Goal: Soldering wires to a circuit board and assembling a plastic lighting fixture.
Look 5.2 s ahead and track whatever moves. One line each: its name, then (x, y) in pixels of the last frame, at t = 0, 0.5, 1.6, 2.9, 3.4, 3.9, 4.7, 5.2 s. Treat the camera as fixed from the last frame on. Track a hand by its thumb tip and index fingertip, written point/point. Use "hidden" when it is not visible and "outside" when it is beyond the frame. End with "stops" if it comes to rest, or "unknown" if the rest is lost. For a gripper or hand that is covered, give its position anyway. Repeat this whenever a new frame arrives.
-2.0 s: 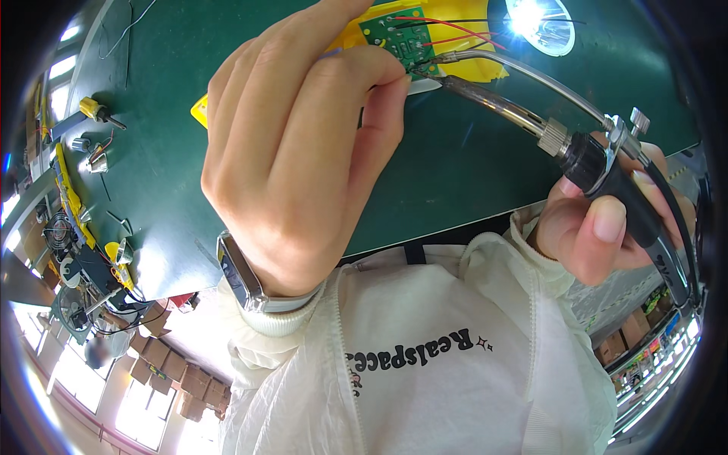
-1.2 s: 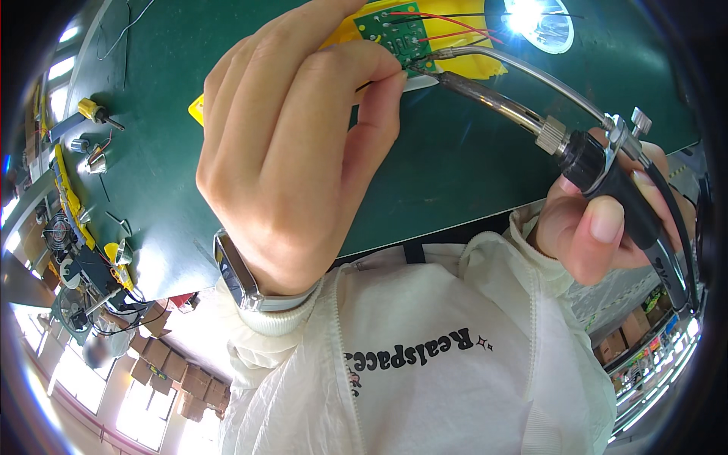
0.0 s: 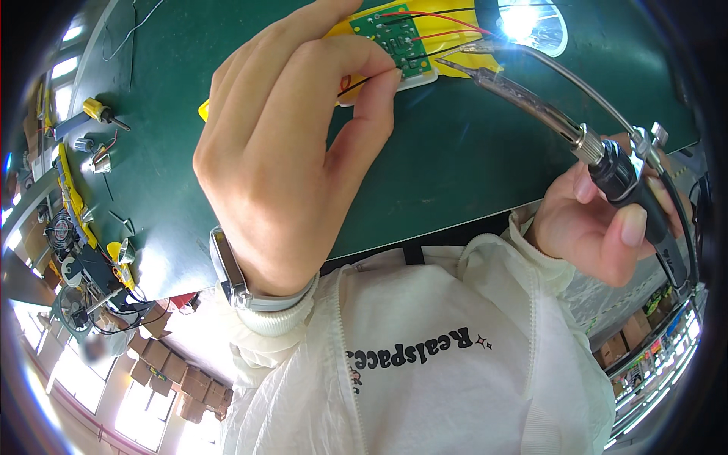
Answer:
soldering iron with solder feed tube: (612, 171) (647, 148) (629, 101) (628, 81) (629, 78) (634, 91) (638, 93) (632, 71)
yellow housing with circuit board and battery: hidden (373, 38) (323, 68) (382, 0) (321, 0) stops
silver LED reflector cup: (531, 25) (531, 25) (531, 25) (204, 47) (205, 84) (214, 118) (205, 123) (200, 127)
right hand: (645, 223)/(637, 184) (667, 194)/(645, 153) (647, 132)/(630, 110) (649, 107)/(631, 101) (644, 102)/(629, 99) (650, 113)/(636, 108) (654, 115)/(638, 107) (643, 90)/(628, 79)

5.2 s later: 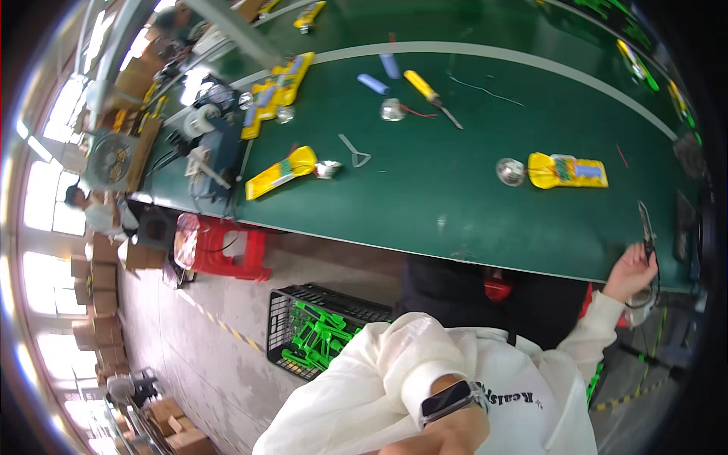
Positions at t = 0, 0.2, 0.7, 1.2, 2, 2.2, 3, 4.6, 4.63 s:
soldering iron with solder feed tube: (648, 243) (653, 232) (675, 212) (684, 218) (687, 216) (687, 212) (663, 205) (637, 236) (637, 235)
yellow housing with circuit board and battery: (568, 172) (568, 172) (568, 172) (568, 172) (568, 172) (568, 172) (568, 172) (554, 178) (552, 178)
green housing with black panel: hidden hidden hidden hidden hidden (357, 348) (511, 268) (555, 214) (553, 214)
left hand: outside outside (346, 384)/(327, 396) (403, 339)/(403, 338) (388, 350)/(388, 348) (373, 355)/(370, 350) (485, 302)/(496, 287) (514, 199)/(523, 185) (511, 199)/(521, 184)
right hand: (652, 253)/(646, 249) (657, 243)/(648, 248) (677, 217)/(673, 218) (687, 219)/(682, 218) (690, 214)/(686, 211) (689, 213)/(686, 210) (664, 212)/(659, 210) (645, 242)/(646, 234) (647, 242)/(645, 234)

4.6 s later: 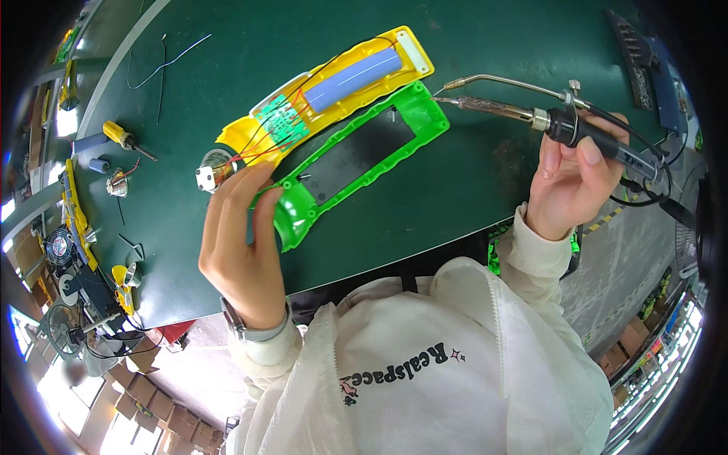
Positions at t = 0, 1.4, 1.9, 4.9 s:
soldering iron with solder feed tube: (563, 125) (531, 133) (516, 130) (499, 125)
green housing with black panel: (355, 158) (381, 137) stops
thin black wire: (336, 58) (352, 153) stops
left hand: (268, 190)/(261, 167) (360, 153)/(355, 141) (361, 142)/(359, 133) (366, 136)/(358, 134)
right hand: (591, 144)/(583, 117) (545, 142)/(568, 113) (524, 146)/(555, 113) (520, 140)/(544, 106)

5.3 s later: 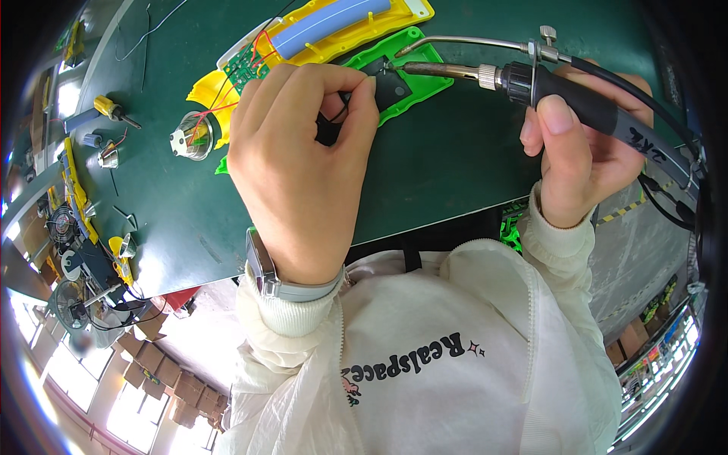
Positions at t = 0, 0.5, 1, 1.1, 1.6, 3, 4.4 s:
soldering iron with solder feed tube: (522, 83) (522, 83) (524, 82) (526, 82) (523, 80) (534, 89) (543, 94)
right hand: (546, 101)/(576, 68) (548, 102)/(577, 67) (552, 103)/(580, 68) (554, 102)/(581, 67) (552, 100)/(576, 67) (563, 113)/(586, 75) (575, 125)/(584, 95)

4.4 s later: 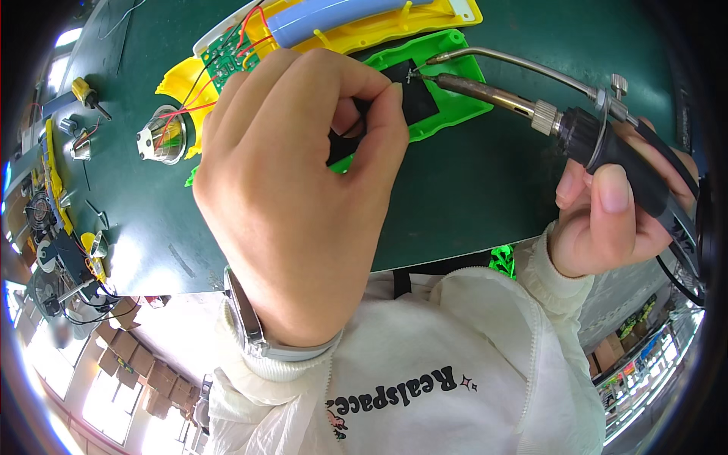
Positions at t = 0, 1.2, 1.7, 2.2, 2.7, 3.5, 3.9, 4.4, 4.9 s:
soldering iron with solder feed tube: (584, 136) (584, 136) (584, 137) (587, 136) (605, 141) (610, 146) stops
thin black wire: (359, 118) hidden (360, 119) (360, 119) (358, 119) (355, 98) (354, 88) hidden hidden
right hand: (615, 181)/(623, 145) (623, 191)/(616, 156) (627, 192)/(613, 160) (631, 196)/(613, 163) (632, 188)/(608, 159) (641, 190)/(640, 143) (644, 187)/(638, 144) (645, 174)/(630, 148) (644, 179)/(630, 145)

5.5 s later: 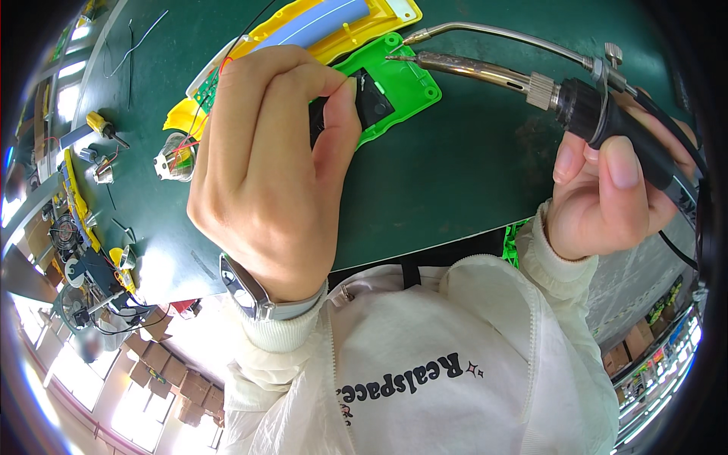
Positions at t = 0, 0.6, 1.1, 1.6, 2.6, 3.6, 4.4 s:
soldering iron with solder feed tube: (580, 108) (590, 102) (600, 92) (595, 97) (586, 106) (579, 117) (549, 112)
green housing with black panel: (367, 100) (319, 139) (310, 63) (340, 51) (360, 48) stops
thin red wire: (225, 63) (225, 63) (225, 63) (225, 63) hidden (353, 63) (349, 73)
left hand: (323, 85)/(321, 78) (220, 178)/(192, 151) (306, 158)/(267, 160) (376, 193)/(394, 151) (308, 62)/(319, 44) (340, 50)/(331, 39) (324, 52)/(312, 36)
right hand: (618, 154)/(600, 128) (619, 135)/(606, 108) (624, 117)/(632, 81) (618, 131)/(635, 91) (614, 128)/(639, 80) (602, 148)/(637, 100) (552, 144)/(605, 107)

